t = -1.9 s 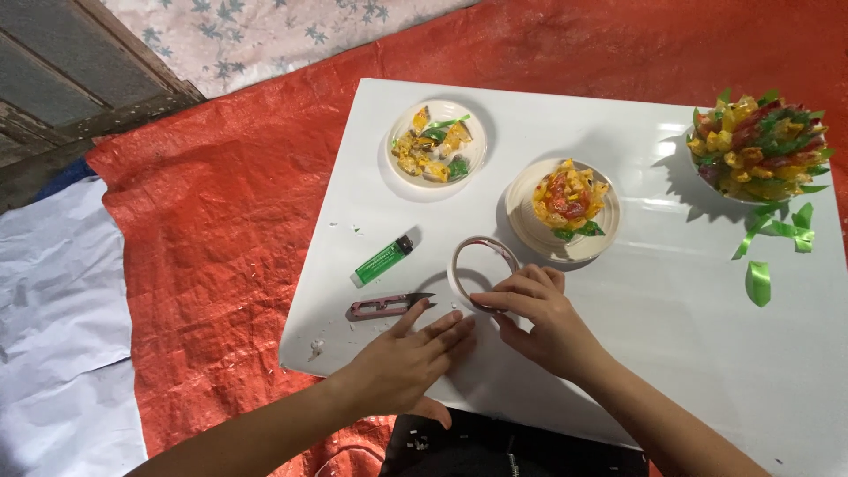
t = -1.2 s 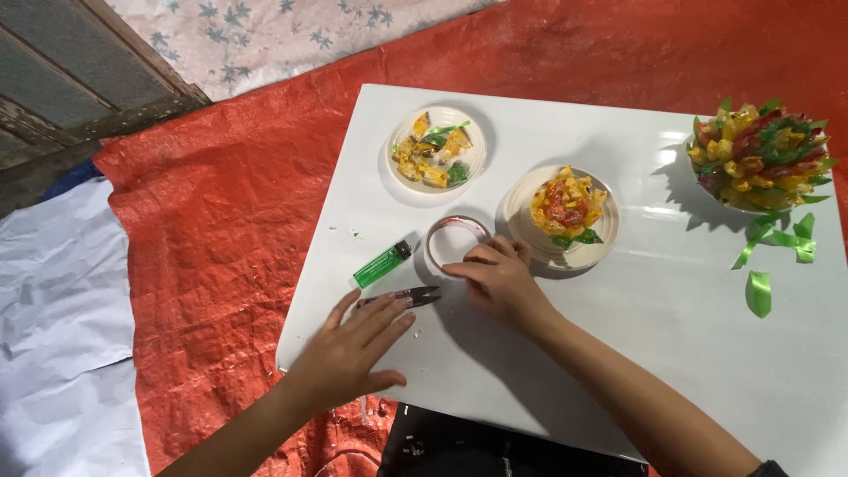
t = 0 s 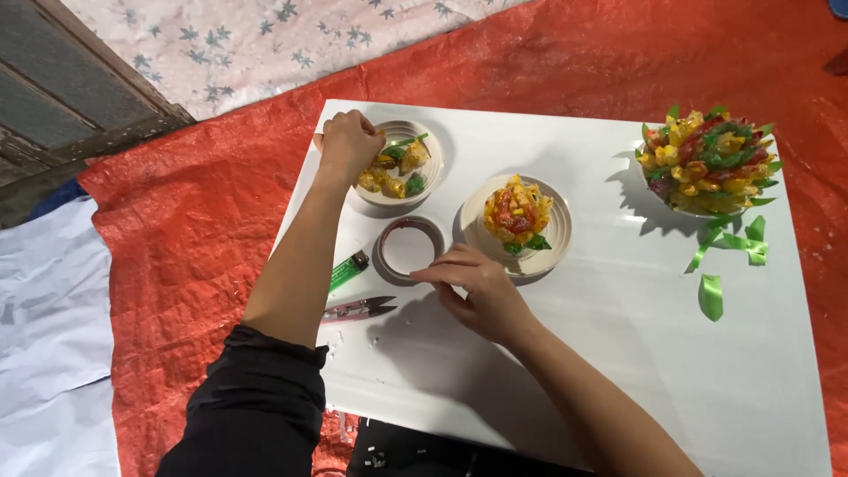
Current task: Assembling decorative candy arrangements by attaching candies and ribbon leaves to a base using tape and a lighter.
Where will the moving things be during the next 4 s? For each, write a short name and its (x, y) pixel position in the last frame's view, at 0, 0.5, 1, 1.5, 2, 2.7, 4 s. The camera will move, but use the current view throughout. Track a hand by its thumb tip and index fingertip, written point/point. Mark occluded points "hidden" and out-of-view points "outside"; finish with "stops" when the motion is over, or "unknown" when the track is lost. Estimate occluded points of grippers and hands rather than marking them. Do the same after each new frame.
yellow wrapped candy: (394, 187) (395, 185) (378, 174) (474, 226) (477, 224) (472, 229) (467, 229)
left hand: (383, 134)/(371, 135) (382, 187)/(396, 173) (389, 187)/(388, 180) (461, 216)/(476, 212) (474, 233)/(479, 225) (459, 234)/(479, 220) (473, 219)/(482, 218)
right hand: (436, 280)/(412, 279) (439, 279)/(417, 278) (446, 273)/(425, 271) (488, 228)/(480, 254) (485, 231)/(477, 260) (506, 228)/(465, 258) (483, 225)/(483, 225)

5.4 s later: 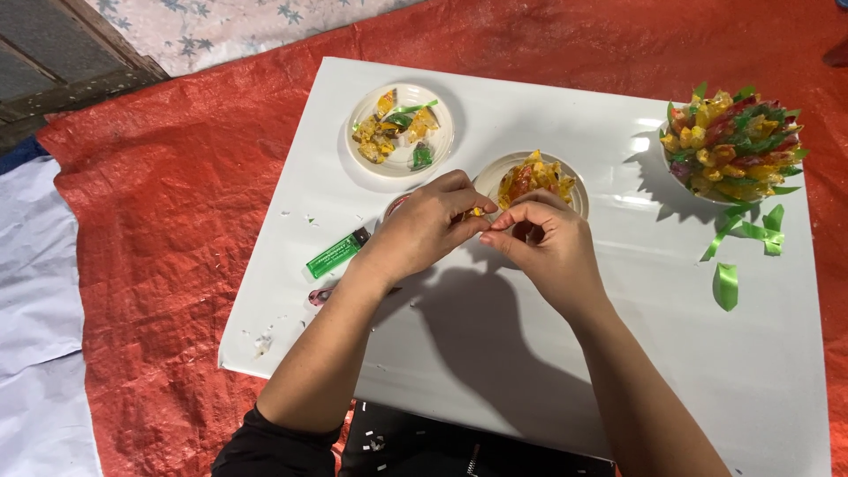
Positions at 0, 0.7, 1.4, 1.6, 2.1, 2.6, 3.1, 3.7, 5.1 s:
roll of white double-sided tape: (395, 207) (395, 207) (395, 207) (395, 207) (395, 207) (395, 207) (395, 207) hidden (439, 270)
left hand: (486, 227)/(488, 214) (497, 225)/(499, 207) (501, 221)/(496, 206) (499, 221)/(496, 207) (499, 219)/(496, 205) (499, 220)/(496, 205) (496, 218)/(493, 203) (487, 208)/(484, 202) (416, 269)/(412, 275)
right hand: (485, 235)/(499, 232) (496, 221)/(510, 236) (524, 211)/(517, 223) (521, 212)/(511, 225) (521, 213)/(509, 225) (519, 213)/(507, 225) (515, 214)/(503, 227) (504, 209)/(485, 239) (460, 264)/(443, 238)

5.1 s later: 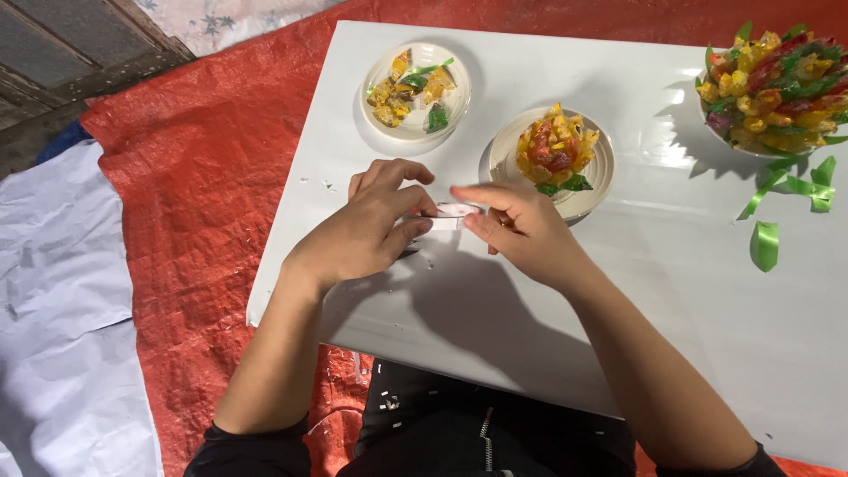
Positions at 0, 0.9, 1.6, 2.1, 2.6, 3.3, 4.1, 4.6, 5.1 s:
roll of white double-sided tape: (448, 217) (450, 192) (456, 183) (461, 167) (461, 175) stops
pink thread snips: (404, 253) (386, 253) (389, 246) (473, 236) (494, 218) (502, 214) stops
left hand: (428, 223)/(425, 230) (379, 276)/(380, 263) (375, 262)/(386, 241) (462, 250)/(486, 263) (483, 228)/(499, 256) stops
right hand: (473, 219)/(456, 194) (493, 207)/(483, 202) (494, 195)/(482, 197) (499, 183)/(487, 190) (507, 184)/(491, 189) (504, 193)/(490, 199) stops

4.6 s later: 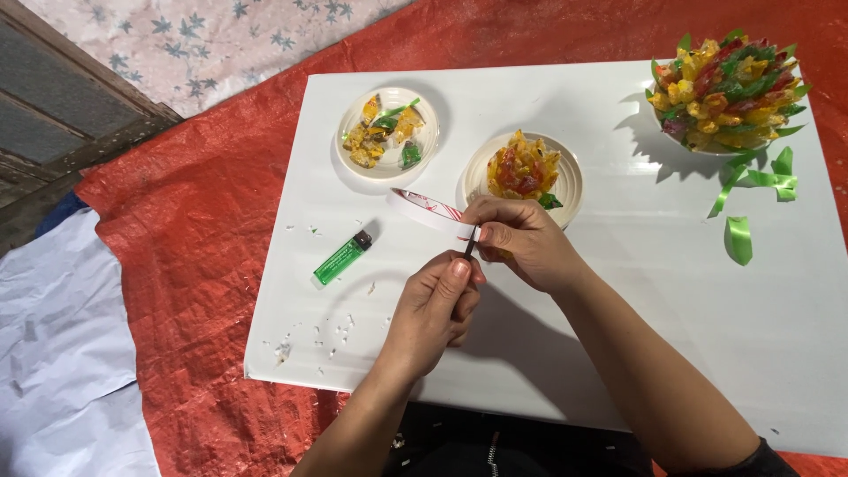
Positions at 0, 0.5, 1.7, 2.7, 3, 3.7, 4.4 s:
roll of white double-sided tape: (431, 212) (431, 212) (415, 236) hidden hidden (402, 232) (402, 232)
pink thread snips: (469, 249) (468, 248) (366, 298) (346, 299) stops
yellow wrapped candy: hidden hidden hidden hidden (554, 207) (523, 186) (499, 175)
left hand: (462, 258)/(483, 284) (461, 257)/(483, 282) (368, 318)/(367, 283) (497, 241)/(498, 231) (484, 173)/(486, 139) (511, 193)/(472, 109) (474, 173)/(428, 95)
right hand: (470, 228)/(457, 233) (471, 227)/(460, 232) (436, 262)/(424, 243) (494, 233)/(470, 178) (604, 172)/(545, 109) (611, 153)/(537, 107) (511, 182)/(508, 189)

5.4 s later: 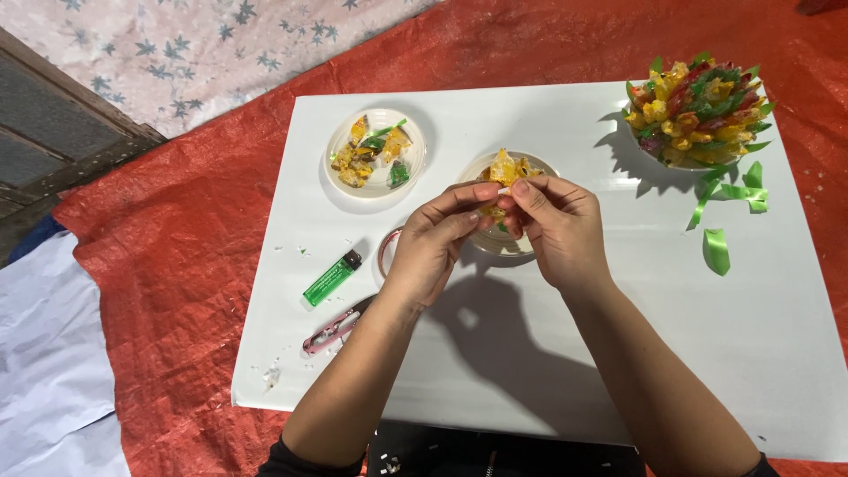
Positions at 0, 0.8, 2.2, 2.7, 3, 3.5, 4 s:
yellow wrapped candy: (504, 170) (503, 174) (491, 186) stops
left hand: (479, 218)/(494, 193) (474, 216)/(490, 197) (459, 201)/(459, 188) (474, 208)/(473, 207) (474, 211)/(470, 213) (473, 214)/(469, 215) (463, 217)/(467, 214)
right hand: (516, 181)/(506, 192) (505, 191)/(508, 193) (497, 199)/(498, 203) (490, 204)/(490, 210) (490, 207)/(491, 212) (492, 210)/(494, 213) (498, 204)/(503, 207)

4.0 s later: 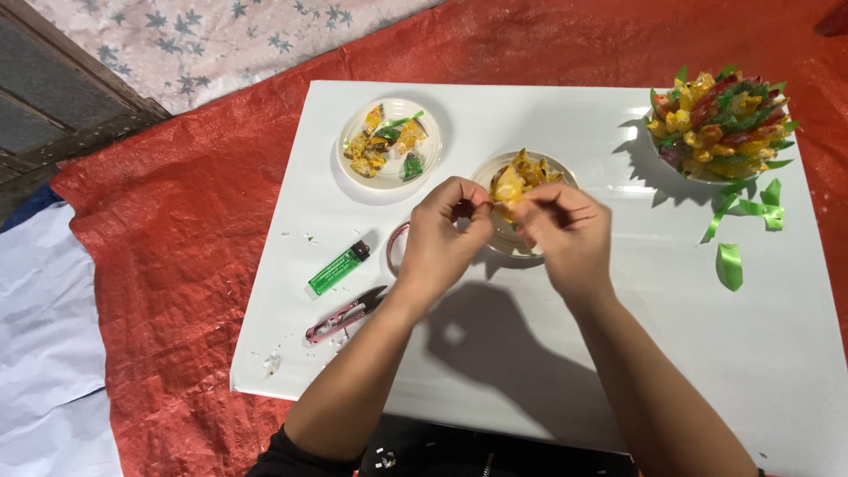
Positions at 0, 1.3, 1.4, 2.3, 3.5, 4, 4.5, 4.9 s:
yellow wrapped candy: (506, 188) (503, 214) (482, 189) (498, 226) (499, 226) (499, 223) (500, 218) (500, 215)
small yellow and red candy flower arrangement: (531, 176) (531, 176) (531, 176) (527, 196) stops
left hand: (481, 215)/(486, 212) (498, 223)/(500, 200) (471, 194)/(468, 183) (482, 238)/(487, 234) (485, 240)/(491, 232) (485, 238)/(489, 232) (491, 230)/(486, 212) (488, 231)/(484, 194)
right hand: (517, 205)/(522, 208) (541, 205)/(527, 213) (569, 185)/(567, 164) (511, 248)/(587, 134) (502, 241)/(541, 165) (492, 245)/(540, 167) (500, 238)/(543, 167) (500, 242)/(545, 171)

